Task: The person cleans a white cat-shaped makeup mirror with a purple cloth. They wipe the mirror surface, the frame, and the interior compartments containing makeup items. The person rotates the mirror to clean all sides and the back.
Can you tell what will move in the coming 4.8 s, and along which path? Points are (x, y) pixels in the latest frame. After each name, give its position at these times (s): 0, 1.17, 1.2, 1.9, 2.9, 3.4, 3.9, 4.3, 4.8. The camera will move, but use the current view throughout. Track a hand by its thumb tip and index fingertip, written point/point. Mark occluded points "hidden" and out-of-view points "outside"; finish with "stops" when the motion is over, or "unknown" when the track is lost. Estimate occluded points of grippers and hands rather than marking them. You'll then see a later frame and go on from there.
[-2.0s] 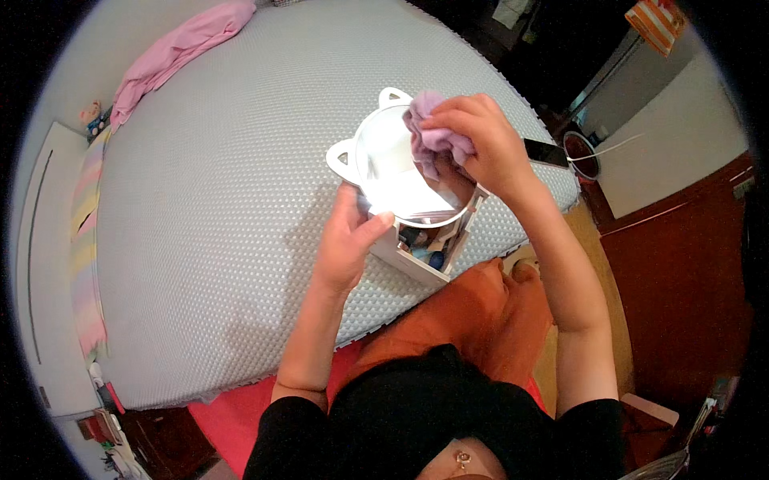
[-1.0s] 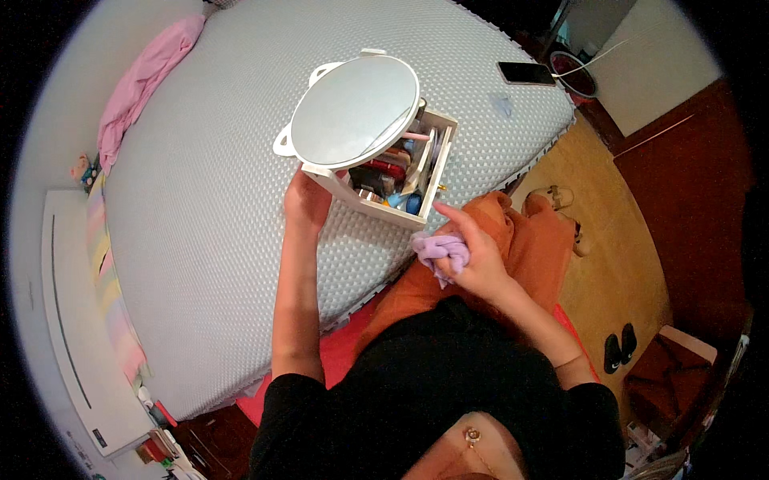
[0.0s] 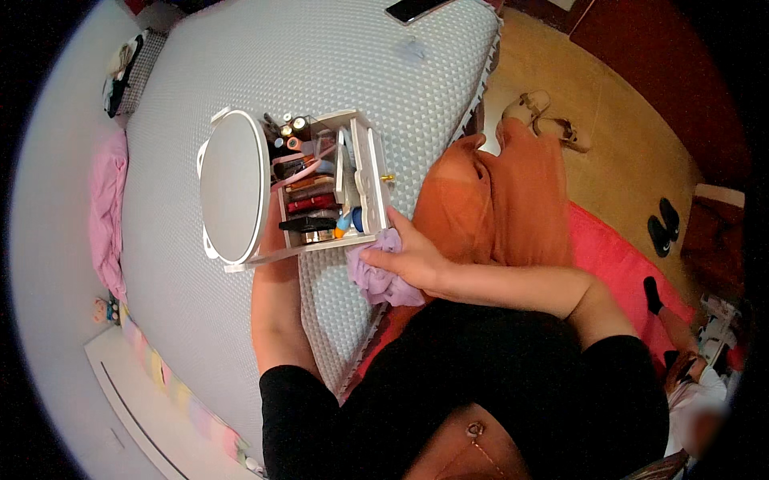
white cat-ear makeup mirror with organizer box: (294, 190) (307, 184) (306, 184) (333, 187) (341, 159) (345, 156) (349, 190) (348, 192) (335, 170)
purple cloth: (380, 274) (408, 128) (409, 127) (450, 189) (459, 188) (464, 187) (460, 184) (461, 185) (452, 180)
left hand: (273, 159)/(291, 143) (294, 226)/(301, 199) (296, 226)/(304, 198) (288, 224)/(289, 197) (368, 232)/(340, 190) (346, 238)/(208, 261) (277, 222)/(225, 196) (297, 215)/(225, 190) (356, 233)/(318, 200)
right hand: (362, 252)/(382, 213) (369, 119)/(362, 102) (371, 119)/(361, 101) (441, 190)/(410, 134) (437, 161)/(413, 130) (436, 159)/(417, 128) (431, 163)/(422, 130) (432, 164)/(425, 134) (419, 155)/(419, 125)

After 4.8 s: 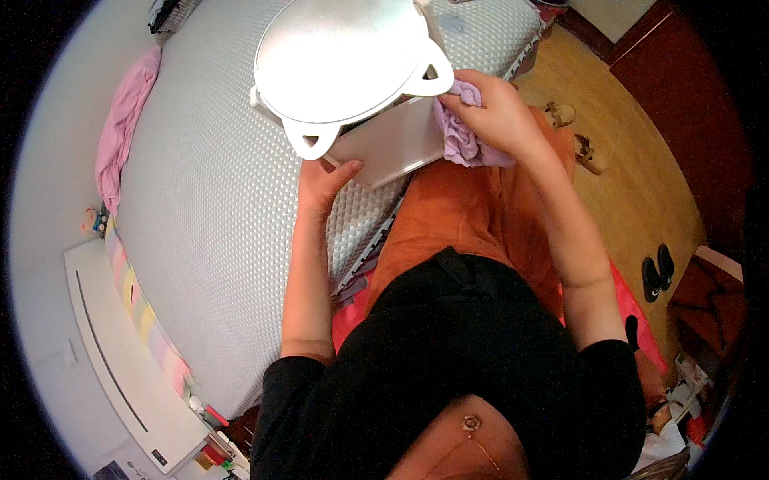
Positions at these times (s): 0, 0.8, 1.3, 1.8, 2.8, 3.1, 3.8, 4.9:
white cat-ear makeup mirror with organizer box: (358, 94) (365, 91) (362, 88) (376, 80) (388, 77) (375, 83) stops
purple cloth: (464, 130) (420, 139) (411, 104) (386, 135) (382, 133) (339, 162) (379, 120) (362, 165)
left hand: (360, 159)/(333, 126) (358, 136)/(335, 113) (348, 130)/(331, 111) (378, 157)/(340, 104) (389, 158)/(338, 107) (380, 152)/(342, 116) (381, 152)/(349, 110) (327, 124)/(331, 98)
right hand: (438, 97)/(445, 77) (414, 144)/(402, 120) (414, 115)/(403, 96) (392, 143)/(375, 120) (380, 129)/(367, 99) (341, 151)/(332, 132) (382, 125)/(369, 98) (373, 164)/(347, 149)

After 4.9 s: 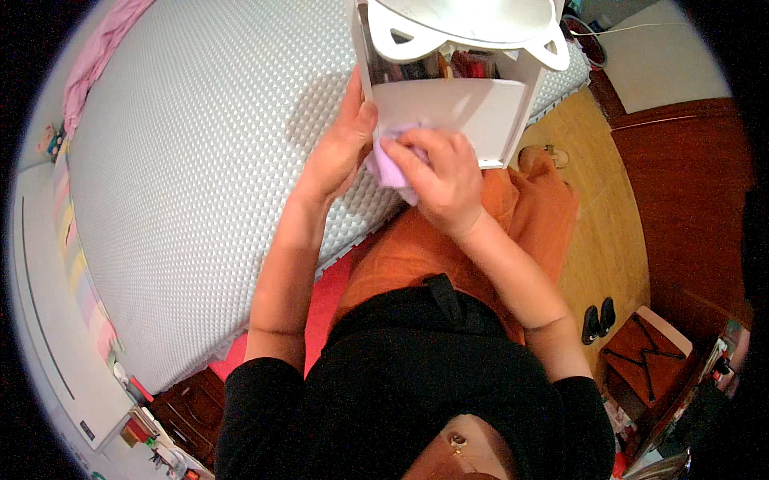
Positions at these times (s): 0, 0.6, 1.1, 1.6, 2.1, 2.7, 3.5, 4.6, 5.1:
white cat-ear makeup mirror with organizer box: (447, 70) (444, 74) (447, 78) (441, 78) (441, 78) (443, 76) (418, 59) (374, 54) (398, 46)
purple cloth: (395, 162) (394, 177) (475, 173) (400, 182) (398, 190) (478, 129) (472, 140) (549, 102) (511, 144)
left hand: (373, 99)/(372, 69) (375, 105)/(371, 79) (376, 96)/(371, 78) (359, 92)/(372, 89) (369, 95)/(374, 86) (368, 100)/(374, 92) (360, 103)/(361, 101) (343, 105)/(351, 106) (341, 112)/(347, 112)
right hand: (405, 165)/(387, 138) (401, 182)/(388, 156) (472, 184)/(467, 160) (403, 198)/(393, 176) (403, 201)/(398, 178) (476, 139)/(478, 114) (473, 153)/(473, 127) (537, 106)/(559, 76) (508, 151)/(510, 130)

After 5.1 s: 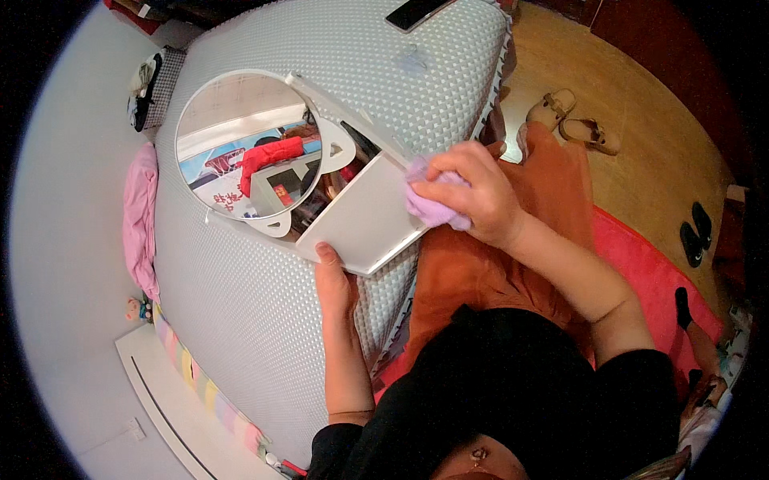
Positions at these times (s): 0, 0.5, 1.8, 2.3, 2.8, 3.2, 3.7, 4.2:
white cat-ear makeup mirror with organizer box: (306, 178) (298, 177) (342, 183) (336, 171) (348, 167) (347, 166) (344, 165) (361, 165)
purple cloth: (433, 194) (376, 192) (385, 207) (332, 248) (370, 214) (343, 247) (339, 256) (386, 268)
left hand: (315, 242)/(332, 223) (316, 239)/(332, 217) (353, 231)/(346, 212) (371, 238)/(350, 211) (375, 229)/(338, 202) (385, 238)/(315, 202) (394, 258)/(314, 201) (348, 232)/(328, 202)
right hand: (437, 200)/(420, 187) (390, 202)/(365, 177) (398, 209)/(368, 188) (349, 252)/(318, 234) (385, 214)/(348, 194) (357, 255)/(324, 243) (354, 260)/(324, 251) (394, 272)/(371, 265)

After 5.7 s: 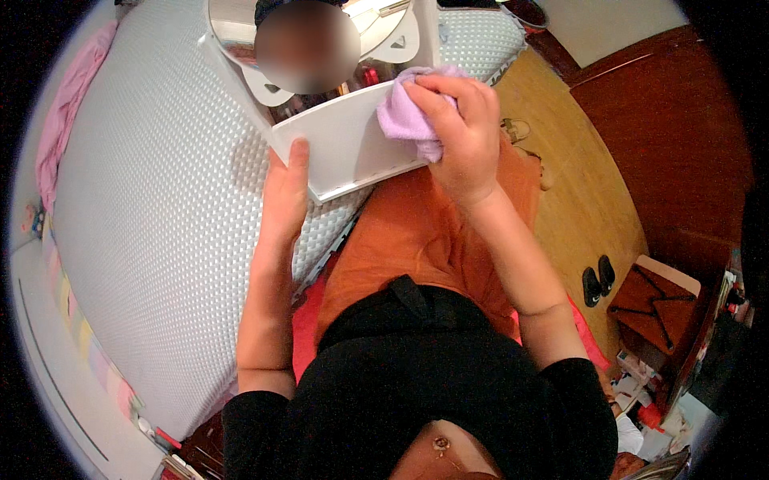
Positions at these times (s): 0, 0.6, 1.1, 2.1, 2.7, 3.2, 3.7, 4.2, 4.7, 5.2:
white cat-ear makeup mirror with organizer box: (342, 90) (343, 90) (333, 96) (300, 70) (286, 86) (280, 100) (281, 134) (367, 101) (339, 100) (317, 101)
purple cloth: (412, 114) (386, 183) (385, 188) (376, 137) (436, 147) (388, 189) (398, 203) (412, 181) (391, 178) (423, 156)
left hand: (295, 135)/(294, 127) (298, 135)/(296, 126) (290, 141)/(295, 133) (271, 141)/(287, 136) (290, 161)/(290, 150) (254, 152)/(248, 118) (252, 183)/(240, 170) (312, 217)/(312, 161) (336, 206)/(339, 148) (343, 213)/(345, 159)
right hand: (425, 119)/(413, 90) (389, 192)/(379, 169) (390, 199)/(374, 183) (382, 146)/(371, 114) (432, 156)/(448, 90) (385, 197)/(398, 124) (391, 210)/(389, 156) (398, 198)/(419, 127) (380, 189)/(387, 125) (410, 170)/(418, 97)

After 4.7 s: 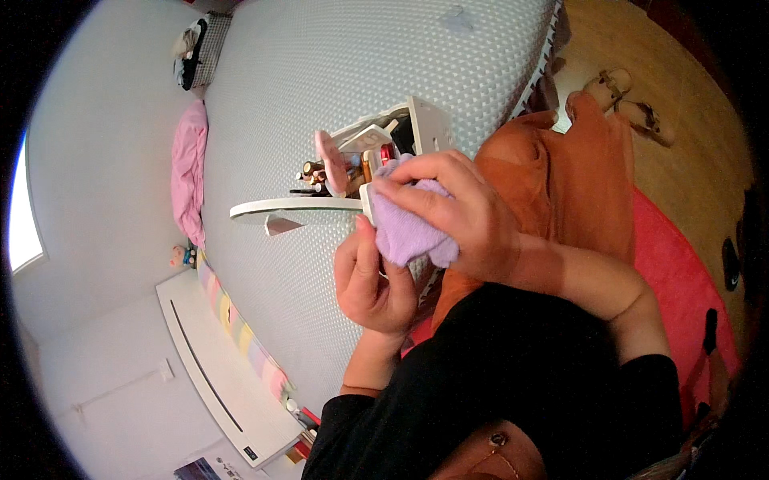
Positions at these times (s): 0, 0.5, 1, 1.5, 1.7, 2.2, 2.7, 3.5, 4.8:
white cat-ear makeup mirror with organizer box: (348, 174) (335, 181) (335, 187) (338, 187) (338, 187) (326, 201) (328, 206) (336, 193) (353, 173)
purple cloth: (411, 218) (410, 204) (395, 217) (414, 208) (347, 171) (251, 206) (246, 206) (435, 179) (387, 177)
left hand: (382, 245)/(359, 211) (392, 248)/(372, 214) (388, 249)/(391, 223) (269, 262)/(219, 248) (234, 230)/(227, 201) (271, 203)/(295, 180) (269, 202)/(286, 180) (242, 262)/(217, 256) (333, 229)/(329, 179)
right hand: (413, 225)/(385, 183) (414, 213)/(377, 166) (403, 222)/(371, 197) (401, 226)/(376, 179) (347, 225)/(312, 129) (263, 217)/(240, 210) (250, 216)/(234, 198) (437, 193)/(422, 155) (392, 208)/(380, 174)

